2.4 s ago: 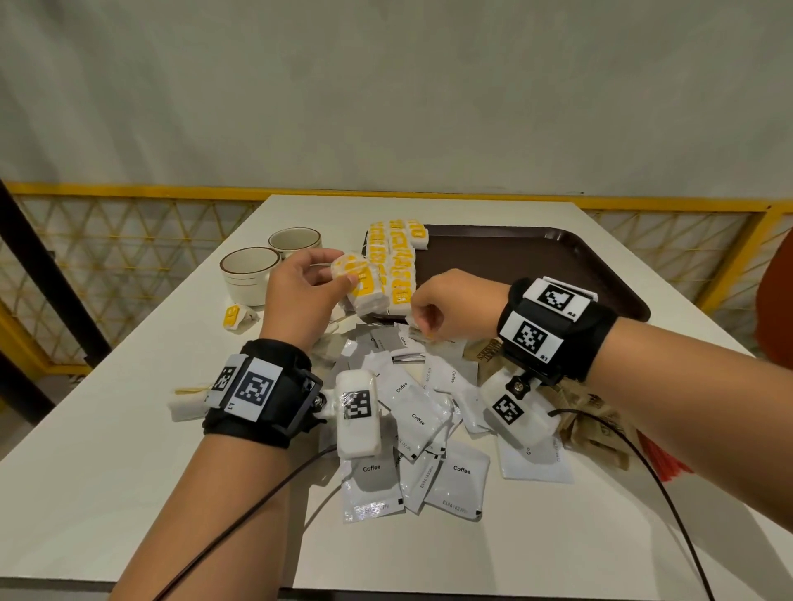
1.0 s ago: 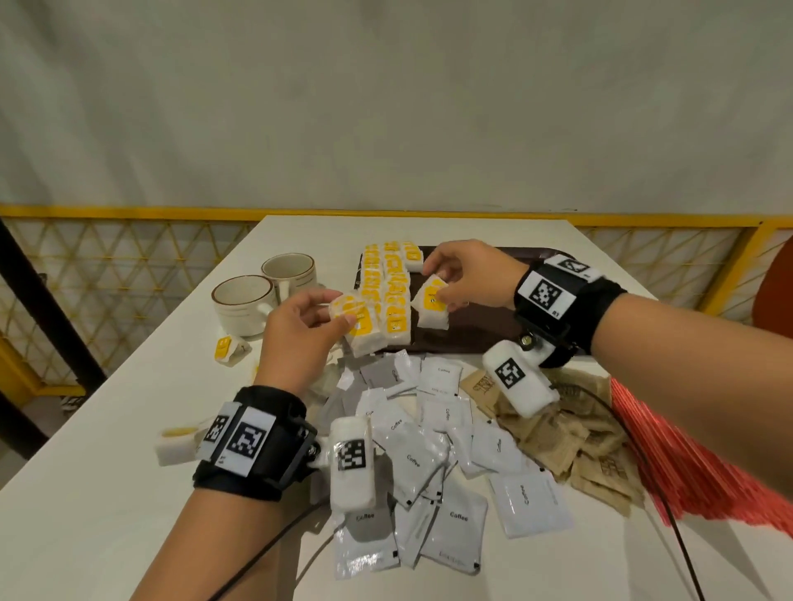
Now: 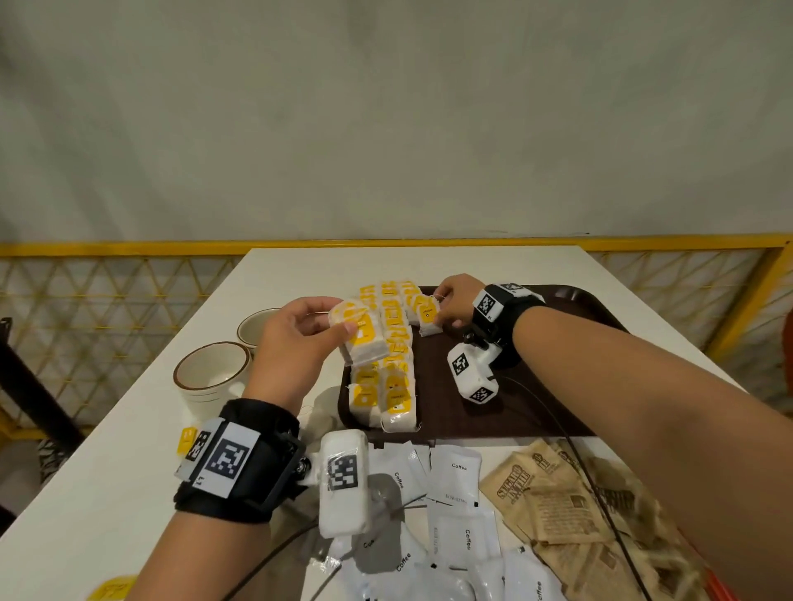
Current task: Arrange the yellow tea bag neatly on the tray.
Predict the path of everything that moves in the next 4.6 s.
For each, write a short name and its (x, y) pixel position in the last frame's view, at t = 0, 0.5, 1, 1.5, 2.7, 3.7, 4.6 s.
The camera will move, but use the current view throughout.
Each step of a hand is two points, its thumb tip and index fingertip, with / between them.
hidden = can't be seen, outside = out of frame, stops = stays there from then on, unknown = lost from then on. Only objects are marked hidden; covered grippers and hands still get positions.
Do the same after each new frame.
stack of yellow tea bags: (359, 330) (350, 327) (353, 327) (353, 328) (407, 326) (411, 311) (434, 341)
left hand: (354, 321)/(345, 302) (343, 318)/(334, 299) (343, 319)/(335, 299) (343, 321)/(333, 301) (392, 318)/(391, 310) (399, 298)/(401, 293) (428, 319)/(432, 320)
right hand: (435, 323)/(440, 306) (428, 308)/(428, 304) (424, 323)/(429, 316) (426, 316)/(420, 317) (413, 327)/(419, 310) (437, 333)/(431, 313) (447, 341)/(444, 328)

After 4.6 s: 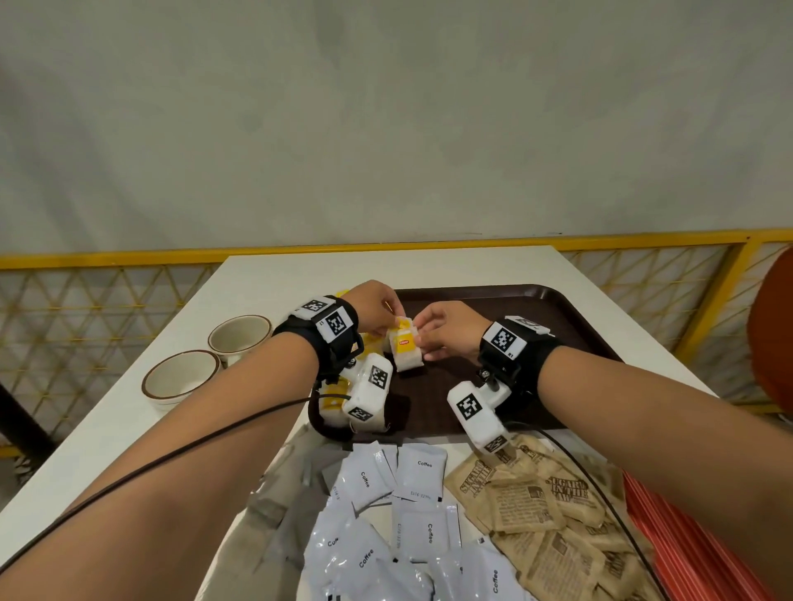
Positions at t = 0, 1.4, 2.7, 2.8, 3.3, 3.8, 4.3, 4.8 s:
left hand: (399, 322)/(402, 323) (394, 332)/(394, 328) (388, 331)/(380, 335) (386, 331)/(379, 334) (390, 327)/(382, 329) (370, 298)/(371, 302) (350, 329)/(355, 325) (374, 315)/(369, 319)
right hand: (417, 343)/(413, 330) (416, 363)/(422, 344) (403, 369)/(405, 351) (401, 369)/(401, 350) (400, 367)/(410, 349) (398, 359)/(404, 360) (412, 351)/(402, 330) (398, 364)/(402, 351)

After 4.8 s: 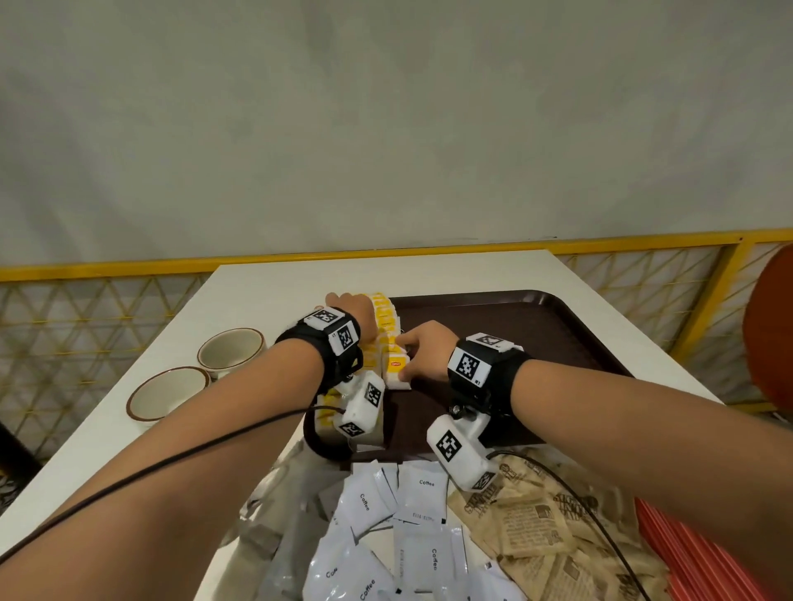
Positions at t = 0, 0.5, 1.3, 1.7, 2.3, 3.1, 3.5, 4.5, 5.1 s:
left hand: (370, 324)/(365, 329) (370, 327)/(365, 325) (377, 330)/(356, 325) (376, 332)/(362, 328) (357, 325)/(349, 326) (380, 334)/(365, 328) (376, 325)/(363, 325) (385, 329)/(371, 322) (395, 343)/(375, 329)
right hand: (396, 375)/(399, 362) (393, 369)/(400, 342) (403, 331)/(398, 314) (402, 335)/(401, 315) (395, 358)/(403, 346) (395, 378)/(406, 361) (393, 374)/(404, 367) (395, 382)/(404, 370) (398, 380)/(409, 374)

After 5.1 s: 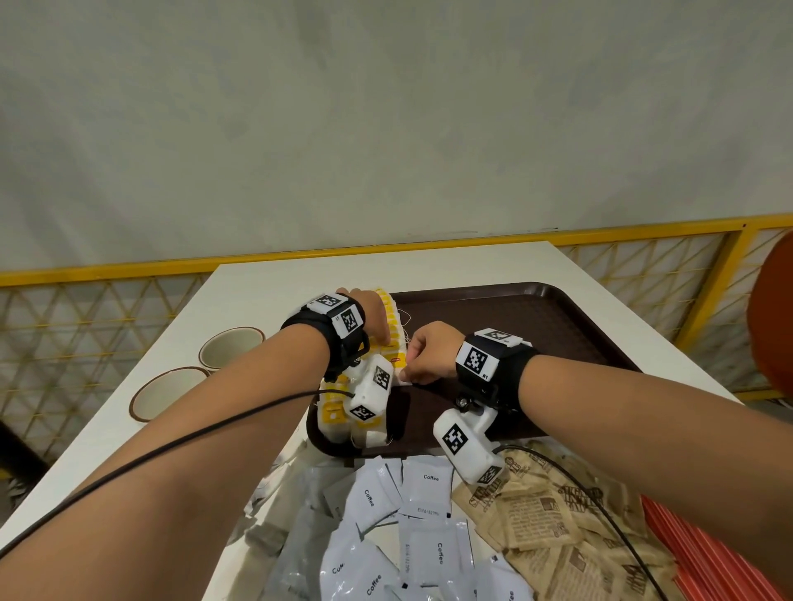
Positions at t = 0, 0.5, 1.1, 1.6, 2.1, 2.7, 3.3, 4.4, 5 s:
yellow tea bag: hidden hidden hidden hidden outside (326, 419) (400, 455) (410, 455) (372, 435)
yellow tea bag: hidden hidden hidden (201, 530) (192, 541) (402, 448) (446, 474) (436, 525) (379, 495)
yellow tea bag: hidden hidden hidden hidden hidden hidden (440, 497) outside outside
left hand: (396, 338)/(377, 325) (363, 310)/(370, 308) (329, 366)/(328, 365) (224, 473)/(253, 445) outside (342, 463)/(333, 435) (382, 483)/(412, 497) (411, 482)/(411, 480) (371, 465)/(362, 455)
right hand: (401, 376)/(411, 369) (392, 371)/(406, 373) (395, 362)/(394, 351) (321, 468)/(300, 434) (209, 560)/(204, 501) (374, 460)/(368, 395) (439, 470)/(429, 455) (423, 510)/(427, 474) outside

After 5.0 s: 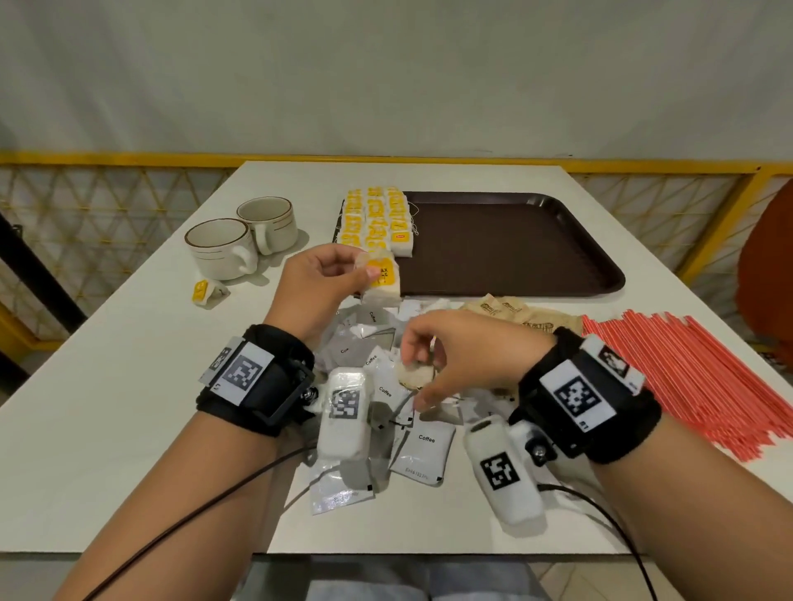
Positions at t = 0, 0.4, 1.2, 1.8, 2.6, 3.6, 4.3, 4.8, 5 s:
yellow tea bag: (378, 275) (382, 279) (401, 302) (368, 276) (385, 274) (416, 254) (415, 239) (410, 241) (408, 242)
yellow tea bag: (382, 279) (385, 283) (405, 307) (373, 281) (390, 277) (420, 260) (419, 244) (409, 251) (409, 251)
yellow tea bag: (416, 373) (419, 340) (406, 297) (369, 272) (392, 274) (423, 257) (442, 247) (407, 258) (407, 258)
yellow tea bag: (445, 328) (445, 328) (445, 328) (427, 309) (396, 274) (423, 263) (443, 254) (408, 268) (408, 268)
left hand: (377, 271)/(371, 261) (381, 275)/(378, 264) (401, 294)/(398, 279) (359, 268)/(353, 251) (387, 274)/(382, 280) (414, 228)/(412, 241) (413, 228)/(412, 226) (400, 230)/(403, 224) (401, 231)/(405, 228)
right hand: (413, 407)/(406, 367) (412, 332)/(409, 329) (408, 281)/(412, 276) (426, 291)/(430, 287) (397, 263)/(396, 241) (415, 264)/(425, 228) (442, 233)/(444, 232) (438, 231)/(438, 226) (424, 253)/(423, 242)

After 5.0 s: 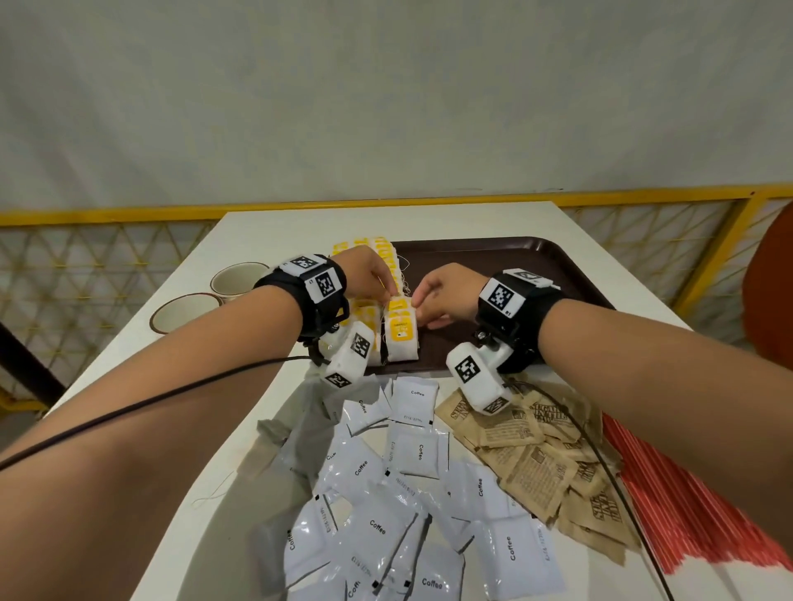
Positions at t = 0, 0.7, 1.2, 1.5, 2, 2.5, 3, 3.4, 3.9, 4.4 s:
yellow tea bag: (401, 338) (401, 338) (401, 338) (401, 338) (398, 343) (396, 343) (401, 341) (398, 342) (391, 347) (386, 341)
left hand: (390, 295)/(395, 291) (386, 293)/(386, 292) (385, 294)/(386, 294) (391, 291)/(389, 294) (383, 307)/(371, 310) (390, 310)/(386, 315) (397, 312)/(381, 320) (387, 318)/(383, 320) (386, 314)/(379, 311) (356, 302)/(348, 301)
right hand: (417, 321)/(415, 310) (401, 313)/(410, 309) (405, 325)/(411, 317) (404, 322)/(410, 315) (398, 318)/(415, 318) (406, 344)/(410, 338) (408, 342)/(415, 328) (405, 345)/(415, 338) (396, 361)/(394, 349) (391, 360)/(392, 344)

